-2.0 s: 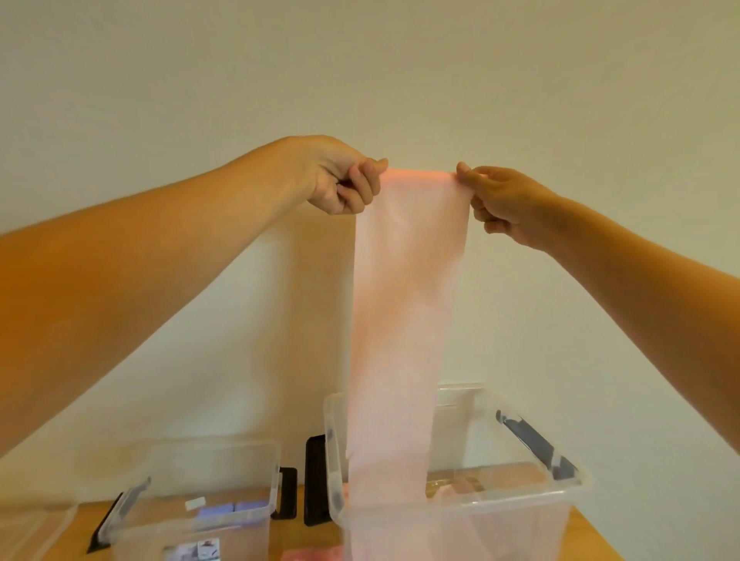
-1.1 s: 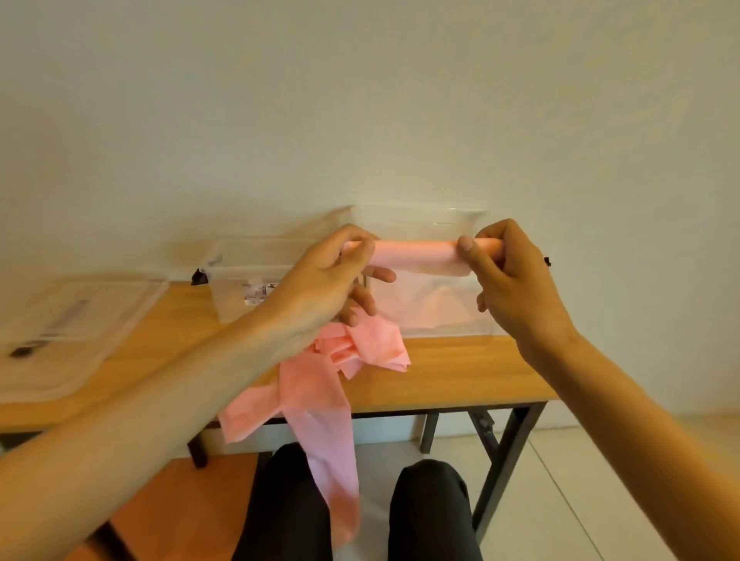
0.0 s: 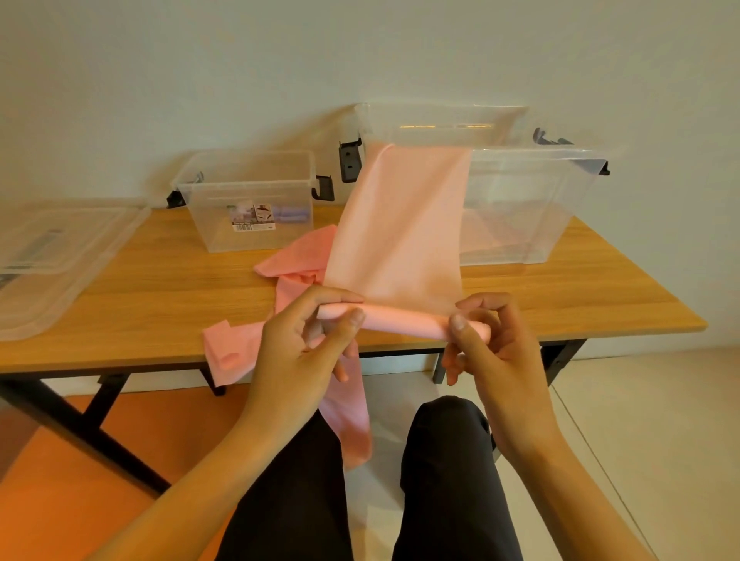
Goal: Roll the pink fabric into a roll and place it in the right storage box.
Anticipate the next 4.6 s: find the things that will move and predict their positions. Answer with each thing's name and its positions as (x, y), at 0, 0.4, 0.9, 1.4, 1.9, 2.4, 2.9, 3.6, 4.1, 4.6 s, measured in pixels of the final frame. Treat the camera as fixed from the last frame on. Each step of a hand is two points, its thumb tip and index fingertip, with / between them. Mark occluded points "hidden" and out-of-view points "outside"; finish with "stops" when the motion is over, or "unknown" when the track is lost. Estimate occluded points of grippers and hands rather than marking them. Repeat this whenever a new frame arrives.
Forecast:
light pink fabric strip: (402, 241) (410, 242) (407, 240) (404, 231) (408, 231) (414, 230) (414, 228) (421, 230) stops
left hand: (360, 319)/(363, 303) (365, 322)/(364, 305) (367, 307)/(361, 306) (365, 309)/(361, 298) (372, 308)/(363, 298) (379, 306)/(378, 290) (383, 301)/(382, 291) (387, 301)/(389, 296) (404, 310)/(403, 311) (400, 314)/(400, 307)
right hand: (455, 321)/(456, 309) (453, 338)/(448, 321) (450, 319)/(452, 307) (454, 316)/(452, 294) (469, 304)/(453, 311) (470, 291)/(459, 292) (475, 289)/(463, 300) (473, 304)/(470, 285) (489, 297)/(486, 306) (484, 305)/(471, 294)

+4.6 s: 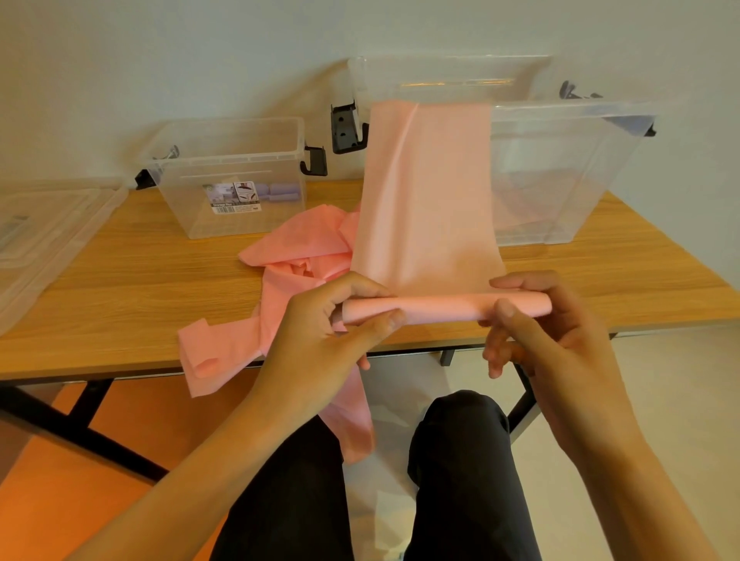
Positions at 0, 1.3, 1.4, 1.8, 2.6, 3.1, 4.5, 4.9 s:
left hand: (401, 318)/(401, 308) (394, 304)/(397, 295) (400, 314)/(397, 286) (387, 301)/(390, 292) (393, 312)/(391, 287) (390, 305)/(388, 290) (403, 305)/(395, 295) (409, 301)/(399, 273)
right hand: (507, 307)/(490, 289) (487, 301)/(481, 294) (492, 299)/(482, 296) (491, 304)/(485, 286) (505, 313)/(513, 294) (513, 312)/(508, 292) (510, 274)/(493, 276) (502, 273)/(491, 280)

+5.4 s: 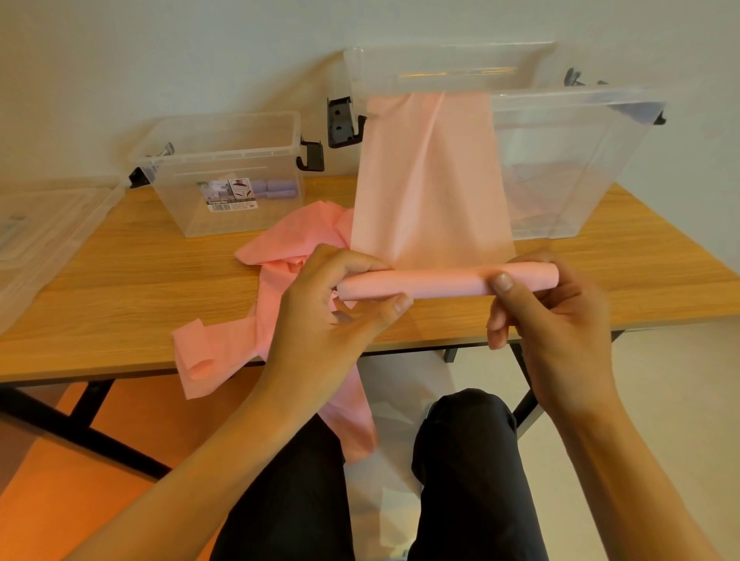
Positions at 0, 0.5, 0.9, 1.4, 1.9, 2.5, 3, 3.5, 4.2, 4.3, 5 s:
left hand: (405, 295)/(393, 274) (408, 303)/(397, 294) (407, 303)/(396, 296) (406, 304)/(400, 294) (411, 313)/(404, 296) (417, 321)/(410, 302) (418, 325)/(418, 302) (417, 316)/(411, 300) (413, 307)/(402, 300) (413, 315)/(403, 293) (409, 312)/(404, 296)
right hand: (503, 271)/(492, 275) (496, 283)/(491, 281) (485, 288)/(496, 262) (485, 282)/(494, 268) (502, 281)/(491, 276) (495, 297)/(491, 283) (502, 292)/(497, 284) (514, 283)/(502, 279) (495, 300)/(497, 279) (494, 302)/(495, 287) (493, 292)/(490, 285)

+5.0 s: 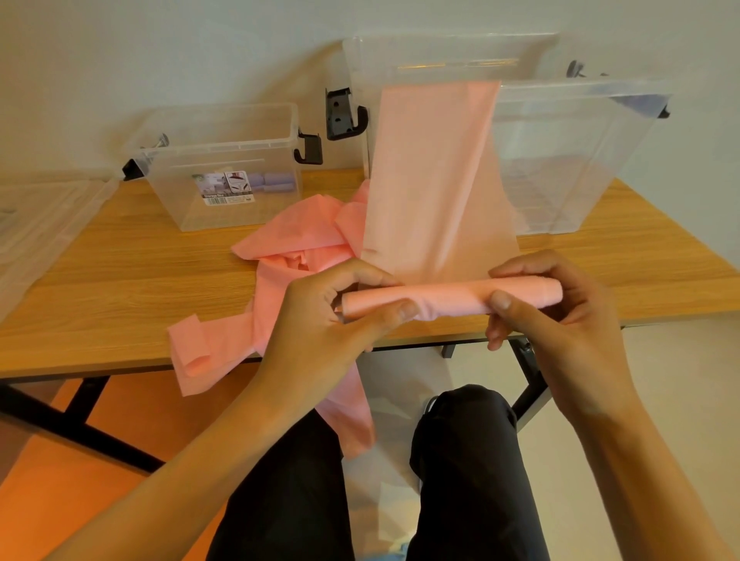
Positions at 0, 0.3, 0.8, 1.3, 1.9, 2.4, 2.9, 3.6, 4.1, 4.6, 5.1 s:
light pink fabric strip: (441, 202) (441, 203) (443, 206) (442, 203) (444, 206) (448, 205) (454, 206) (459, 199) (450, 207) outside outside
left hand: (410, 308)/(405, 291) (419, 322)/(406, 288) (416, 317)/(406, 291) (422, 322)/(409, 290) (417, 318)/(410, 298) (418, 318)/(415, 305) (415, 312)/(416, 301) (410, 300)/(366, 260) (416, 303)/(408, 301) outside unknown
right hand: (496, 288)/(493, 280) (497, 287)/(496, 299) (496, 291)/(499, 296) (506, 290)/(498, 297) (485, 306)/(499, 290) (500, 300)/(497, 279) (509, 294)/(515, 300) (528, 282)/(524, 281) (516, 293)/(505, 298) outside unknown

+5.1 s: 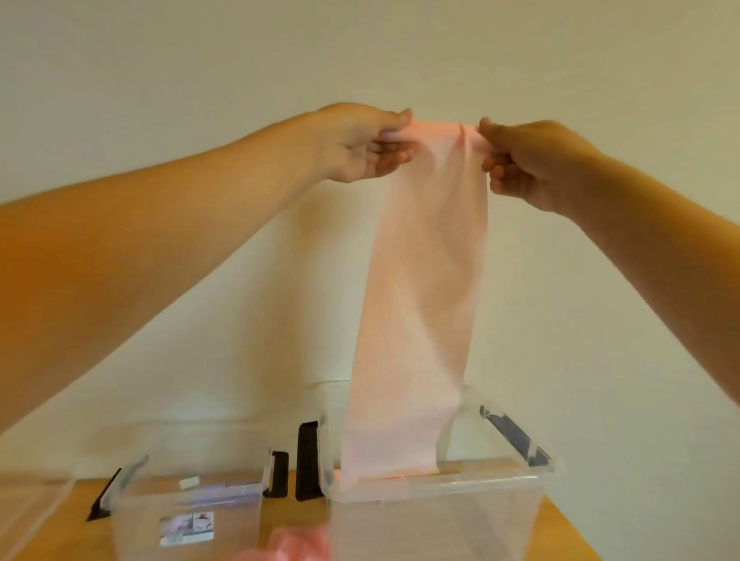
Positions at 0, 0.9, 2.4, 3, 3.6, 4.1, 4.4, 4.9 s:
light pink fabric strip: (420, 289) (390, 336) outside outside outside outside stops
left hand: (412, 119)/(405, 137) (363, 215)/(361, 224) outside outside outside outside outside outside
right hand: (477, 120)/(479, 146) (438, 216)/(443, 221) outside outside outside outside outside outside

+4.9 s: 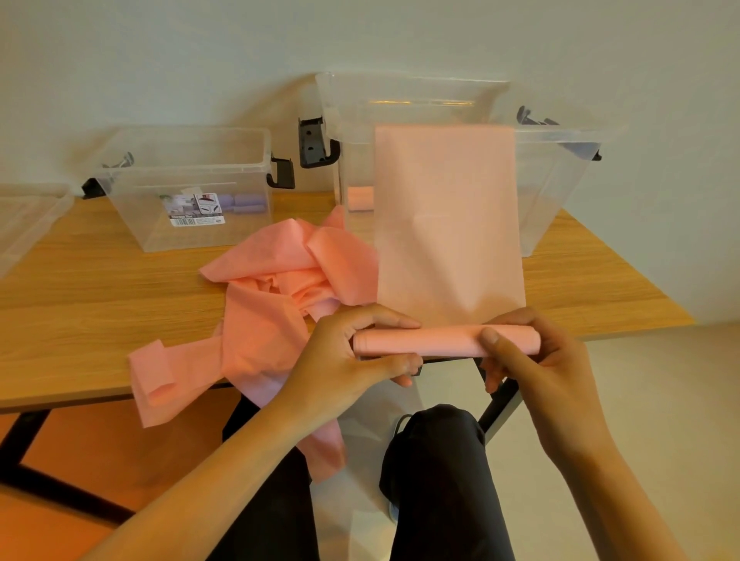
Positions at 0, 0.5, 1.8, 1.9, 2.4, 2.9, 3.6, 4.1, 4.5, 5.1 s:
light pink fabric strip: (447, 242) (449, 239) (457, 235) (459, 234) (465, 235) (463, 231) (471, 230) stops
left hand: (416, 362)/(418, 326) (416, 349)/(418, 318) (418, 347)/(419, 317) (417, 341)/(418, 322) (422, 336)/(426, 328) (425, 331)/(425, 310) (434, 333)/(433, 305) (436, 328)/(436, 301) (435, 322)/(437, 298) (444, 340)/(444, 303)
right hand: (487, 335)/(482, 332) (480, 330)/(482, 318) (491, 323)/(493, 315) (497, 318)/(493, 312) (506, 310)/(503, 302) (506, 313)/(503, 293) (516, 307)/(511, 293) (513, 315)/(511, 293) (507, 318)/(510, 291) (512, 313)/(511, 304)

